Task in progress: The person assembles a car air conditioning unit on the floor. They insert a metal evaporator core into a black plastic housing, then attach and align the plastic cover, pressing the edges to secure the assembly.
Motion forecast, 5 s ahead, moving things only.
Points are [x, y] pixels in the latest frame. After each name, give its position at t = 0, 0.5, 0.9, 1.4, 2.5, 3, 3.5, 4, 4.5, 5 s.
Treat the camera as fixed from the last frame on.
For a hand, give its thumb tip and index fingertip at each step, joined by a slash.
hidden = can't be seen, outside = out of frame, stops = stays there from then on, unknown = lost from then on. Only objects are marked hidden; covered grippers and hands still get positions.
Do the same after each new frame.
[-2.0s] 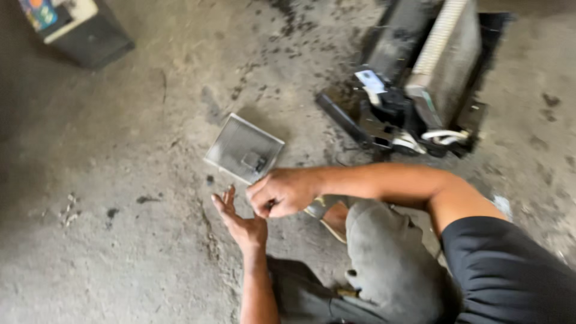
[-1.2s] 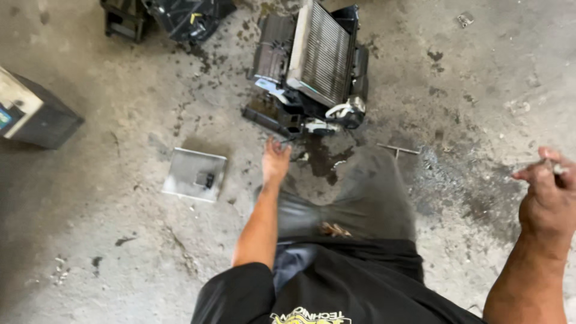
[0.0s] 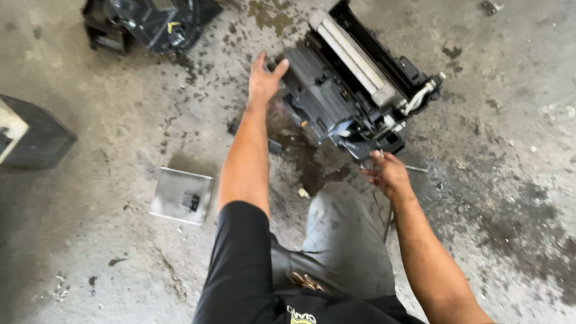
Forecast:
black plastic evaporator housing: [340, 97] [357, 123] [359, 126] [375, 135] outside stops
silver finned evaporator core: [353, 59] [353, 80] [345, 84] [354, 77] [361, 64] [368, 97] [360, 113] [359, 104] [354, 92] [352, 91]
wired sensor with white clip: [380, 155] [419, 141] [460, 124] [396, 151] [420, 169] [461, 181] [423, 184] [398, 169] [391, 164] [368, 158]
left hand: [292, 55]/[262, 40] [310, 131]/[293, 136] [317, 147]/[303, 146] [348, 102]/[357, 56] [376, 54]/outside [378, 93]/[394, 8] [358, 95]/[359, 43] [364, 73]/[344, 54] [355, 67]/[332, 45] [355, 76]/[340, 53]
right hand: [374, 152]/[370, 153] [409, 131]/[406, 132] [449, 119]/[444, 117] [381, 147]/[381, 135] [391, 151]/[391, 139] [424, 163]/[430, 148] [390, 160]/[388, 151] [367, 145]/[377, 143] [360, 133]/[357, 135] [342, 128]/[339, 137]

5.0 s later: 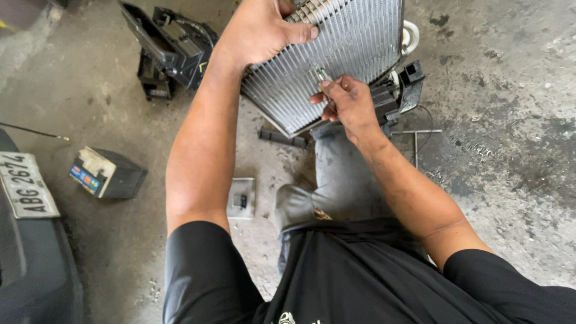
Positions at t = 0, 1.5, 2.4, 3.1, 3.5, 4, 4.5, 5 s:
silver finned evaporator core: [326, 52] [335, 41] [343, 64] [339, 68] stops
wired sensor with white clip: [322, 76] [324, 56] [324, 56] [324, 56] [301, 62] [314, 79] [318, 77] [325, 87]
left hand: [315, 35]/[302, 24] [327, 26]/outside [333, 82]/[335, 52] [322, 83]/[332, 46] [324, 83]/[309, 64] [326, 84]/[308, 64] [328, 84]/[306, 68] [329, 84]/[305, 71]
right hand: [326, 82]/[326, 90] [374, 146]/[377, 138] [384, 157]/[382, 152] [389, 127]/[390, 114] [382, 91]/[382, 82] [384, 108]/[384, 100] [386, 96]/[384, 91] [363, 99]/[369, 95]

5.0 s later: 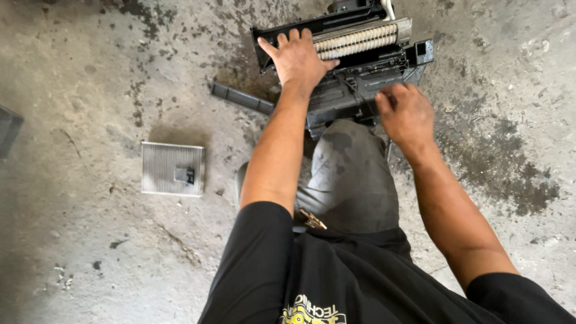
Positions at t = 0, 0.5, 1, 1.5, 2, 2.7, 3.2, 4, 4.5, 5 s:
wired sensor with white clip: [358, 92] [337, 74] [338, 77] [356, 91] stops
left hand: [334, 64]/[303, 37] [335, 68]/[307, 35] [334, 71]/[308, 36] [334, 64]/[311, 36] [338, 74]/[307, 39] [334, 75]/[306, 35] [323, 75]/[305, 39] [334, 77]/[303, 30] [333, 60]/[299, 27] [280, 81]/[259, 60]
right hand: [378, 97]/[385, 93] [346, 79]/[347, 71] [346, 80]/[344, 78] [363, 71]/[358, 65] [393, 101]/[393, 94] [389, 102]/[389, 96] [386, 102]/[386, 96] [380, 94]/[381, 90] [380, 90]/[383, 87] [384, 83]/[387, 78]

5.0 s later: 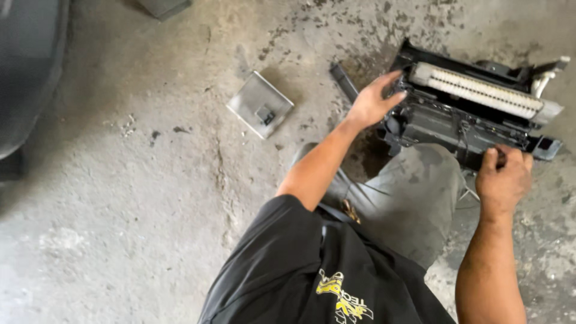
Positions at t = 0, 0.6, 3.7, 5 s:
left hand: [407, 94]/[402, 67] [322, 30]/[312, 21] outside unknown
right hand: [492, 157]/[498, 155] [504, 156]/[511, 154] [545, 170]/[554, 170] [521, 165]/[542, 165]

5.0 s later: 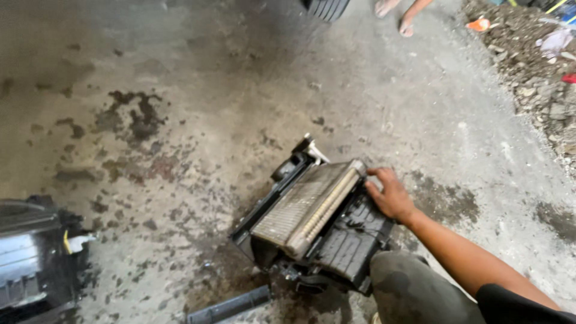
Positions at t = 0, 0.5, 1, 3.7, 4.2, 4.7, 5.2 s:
wired sensor with white clip: [350, 220] [350, 220] [350, 220] [350, 220] [350, 220] [350, 220] [311, 210]
black plastic cover with blower casing: hidden hidden hidden [316, 202] [297, 211] [257, 238] [259, 275]
right hand: [368, 184]/[370, 172] [399, 134]/[427, 97] outside unknown

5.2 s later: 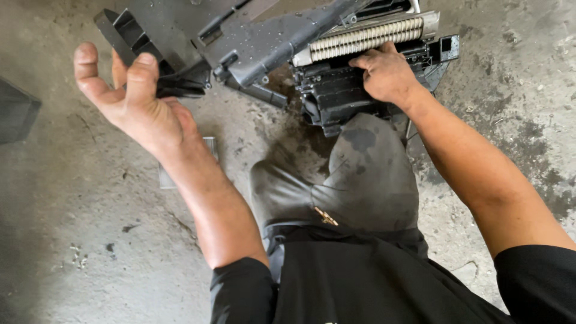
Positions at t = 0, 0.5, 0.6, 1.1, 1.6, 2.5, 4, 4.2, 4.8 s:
wired sensor with white clip: [358, 67] [357, 66] [357, 64] [360, 57] [368, 52] [362, 59] stops
black plastic cover with blower casing: [239, 34] [229, 43] [227, 40] [235, 29] [230, 36] [249, 41] [254, 47] stops
left hand: [151, 58]/[80, 39] [142, 69]/[68, 55] [143, 66]/[65, 51] [154, 56]/[89, 44] [152, 65]/[79, 52] [172, 65]/[101, 50] [181, 61]/[111, 48] [183, 63]/[111, 51] [186, 61]/[117, 49]
right hand: [371, 74]/[355, 65] [353, 63]/[357, 59] [355, 61]/[358, 61] [363, 58]/[356, 55] [369, 45]/[366, 45] [374, 63]/[360, 57] [366, 62]/[360, 59] [366, 62]/[359, 59] [363, 66]/[358, 60]

